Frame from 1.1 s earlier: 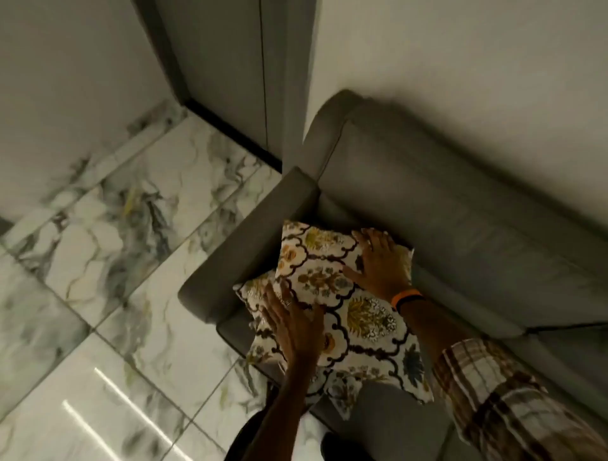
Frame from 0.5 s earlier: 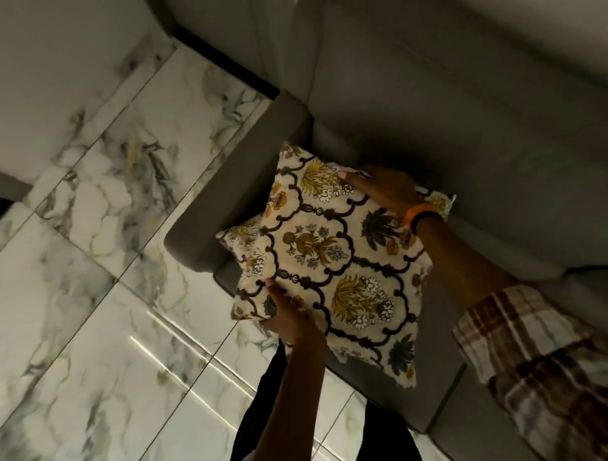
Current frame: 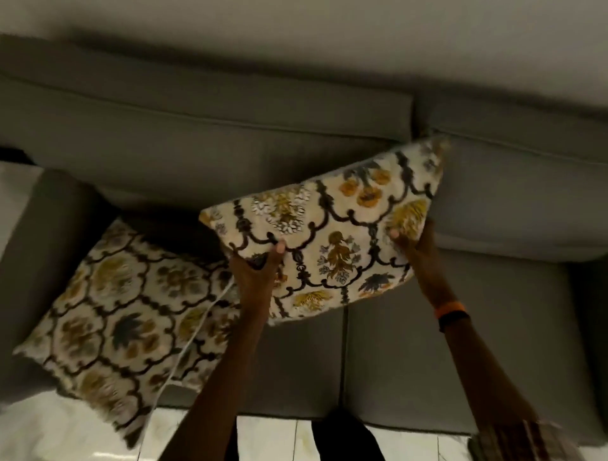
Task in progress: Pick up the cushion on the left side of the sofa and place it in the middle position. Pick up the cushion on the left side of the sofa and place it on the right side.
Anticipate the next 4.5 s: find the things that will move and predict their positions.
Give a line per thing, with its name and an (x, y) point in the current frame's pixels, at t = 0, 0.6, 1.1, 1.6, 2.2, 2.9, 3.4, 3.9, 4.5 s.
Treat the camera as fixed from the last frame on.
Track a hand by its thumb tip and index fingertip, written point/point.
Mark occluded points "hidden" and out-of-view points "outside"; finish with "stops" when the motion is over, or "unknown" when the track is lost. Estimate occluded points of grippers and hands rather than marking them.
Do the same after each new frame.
floral patterned cushion: (328, 233) (365, 241) (359, 243) stops
floral patterned cushion: (123, 321) (123, 321) (123, 321) (172, 311) (206, 273) (443, 277) (595, 279) outside hidden
left hand: (280, 251)/(238, 236) (340, 248)/(310, 224) (262, 288)/(230, 272) (53, 355)/(43, 382) (88, 323)/(80, 323) unknown
right hand: (390, 235)/(406, 210) (416, 247)/(422, 232) (315, 305)/(328, 285) (125, 258)/(160, 231) (244, 243)/(237, 241) unknown

